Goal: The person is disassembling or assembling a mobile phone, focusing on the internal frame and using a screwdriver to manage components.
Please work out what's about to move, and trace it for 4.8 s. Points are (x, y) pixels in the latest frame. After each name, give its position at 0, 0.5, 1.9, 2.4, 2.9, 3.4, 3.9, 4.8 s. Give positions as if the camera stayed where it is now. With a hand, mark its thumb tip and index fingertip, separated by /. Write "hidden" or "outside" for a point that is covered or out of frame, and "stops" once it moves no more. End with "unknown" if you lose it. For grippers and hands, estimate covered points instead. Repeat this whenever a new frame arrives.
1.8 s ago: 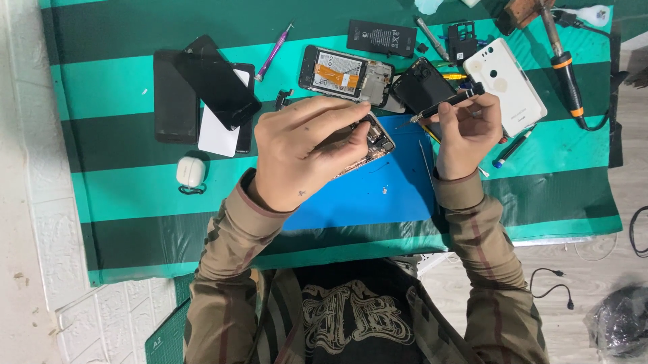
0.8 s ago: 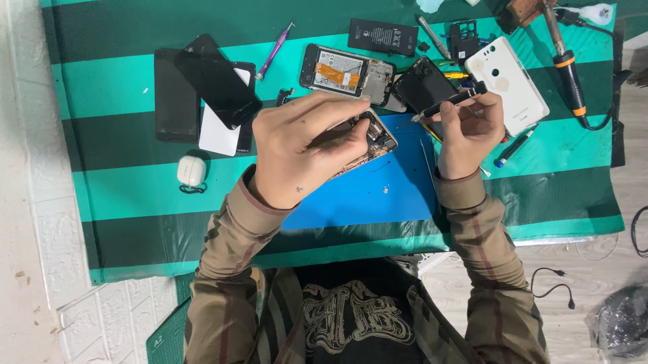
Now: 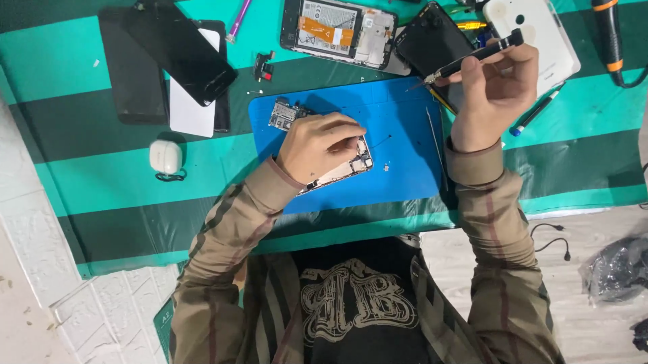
left hand: (355, 133)/(364, 134) (358, 136)/(362, 135) (365, 151)/(366, 143) stops

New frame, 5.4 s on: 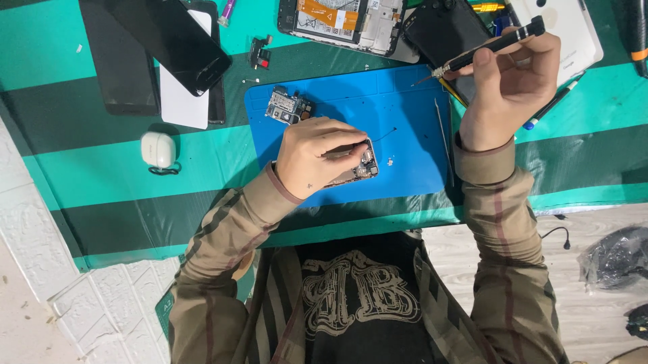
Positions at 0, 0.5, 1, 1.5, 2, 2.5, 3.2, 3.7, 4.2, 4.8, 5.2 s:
black precision screwdriver: (483, 51) (482, 51) (432, 100) (440, 94) (402, 114) (382, 122) (375, 127) (363, 128) (355, 135) (357, 132) (357, 130)
left hand: (367, 145)/(366, 140) (363, 139)/(363, 134) (359, 131)/(359, 130) (358, 131)/(360, 129) (357, 125)/(359, 126) (355, 124)/(355, 128) (355, 124)/(354, 128) (352, 124)/(353, 127) (349, 126)/(357, 125) (353, 124)/(354, 126) (355, 124)/(355, 127)
right hand: (483, 53)/(515, 45) (484, 53)/(517, 47) (425, 105)/(451, 93) (432, 96)/(457, 88) (391, 114)/(412, 104) (372, 127)/(390, 117) (364, 131)/(375, 120) (371, 131)/(355, 135) (367, 134)/(347, 145) (368, 136)/(354, 145) (366, 129)/(352, 138)

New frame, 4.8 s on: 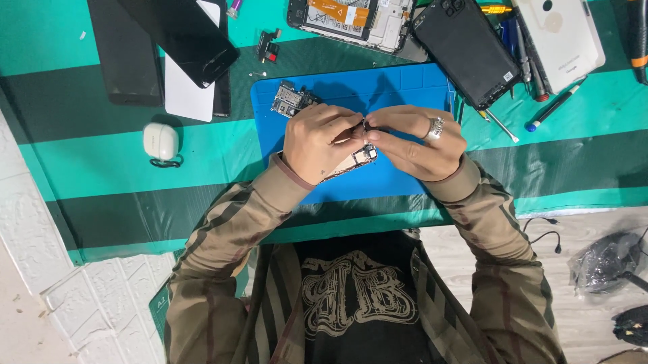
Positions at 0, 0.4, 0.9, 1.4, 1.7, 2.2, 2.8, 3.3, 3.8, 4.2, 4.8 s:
right hand: (380, 131)/(366, 139) (378, 123)/(364, 132) (381, 123)/(360, 130) (377, 124)/(366, 122) (379, 124)/(366, 130) (369, 128)/(356, 137) (376, 124)/(359, 133) (368, 128)/(360, 136) (368, 131)/(369, 136) (368, 127)/(372, 129) (376, 126)/(367, 132)

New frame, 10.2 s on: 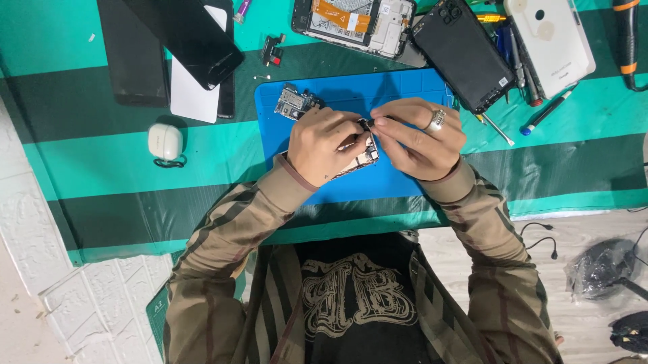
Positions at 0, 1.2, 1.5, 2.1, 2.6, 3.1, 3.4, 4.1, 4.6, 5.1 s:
open metal phone housing: (333, 158) (334, 157) (334, 160) (334, 159) (334, 160) (338, 181) (339, 182) (338, 177) (340, 172) (341, 174)
black precision screwdriver: (369, 123) (365, 125) (368, 120) (372, 139) (384, 151) (399, 177) (406, 186) stops
left hand: (365, 125)/(358, 135) (368, 128)/(357, 138) (370, 131)/(361, 136) (370, 136)/(361, 136) (373, 136)/(365, 137) (376, 158)/(367, 159) (378, 159)/(365, 166) (377, 165)/(372, 160) (375, 160)/(376, 154) (382, 163)/(377, 157)
right hand: (379, 121)/(370, 123) (376, 126)/(366, 126) (374, 133)/(369, 124) (387, 136)/(369, 139) (383, 156)/(382, 143) (406, 182)/(400, 192) (411, 193)/(409, 208) (410, 202)/(410, 208) (415, 195)/(406, 200) (409, 190)/(409, 202)

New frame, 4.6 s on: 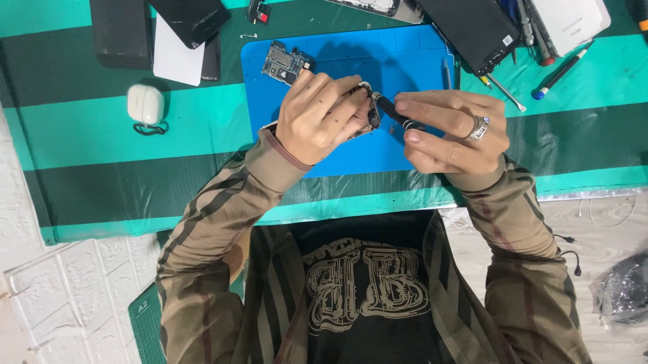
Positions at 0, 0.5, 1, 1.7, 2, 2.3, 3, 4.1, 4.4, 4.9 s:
black precision screwdriver: (401, 118) (405, 119) (409, 123) (408, 121) (411, 118) (415, 115) (423, 102) (439, 36) (409, 59) (397, 66)
left hand: (366, 101)/(366, 96) (373, 103)/(368, 98) (381, 111)/(377, 101) (379, 107)/(373, 97) (376, 101)/(367, 94) (371, 101)/(363, 95) (367, 92)/(362, 90) (299, 38)/(294, 39) (289, 34)/(289, 29) unknown
right hand: (411, 135)/(400, 136) (404, 130)/(403, 137) (404, 136)/(409, 146) (402, 132)/(407, 138) (411, 129)/(422, 130) (412, 122)/(432, 127) (423, 110)/(444, 110) (439, 43)/(435, 16) (403, 68)/(408, 39) (394, 71)/(397, 50)

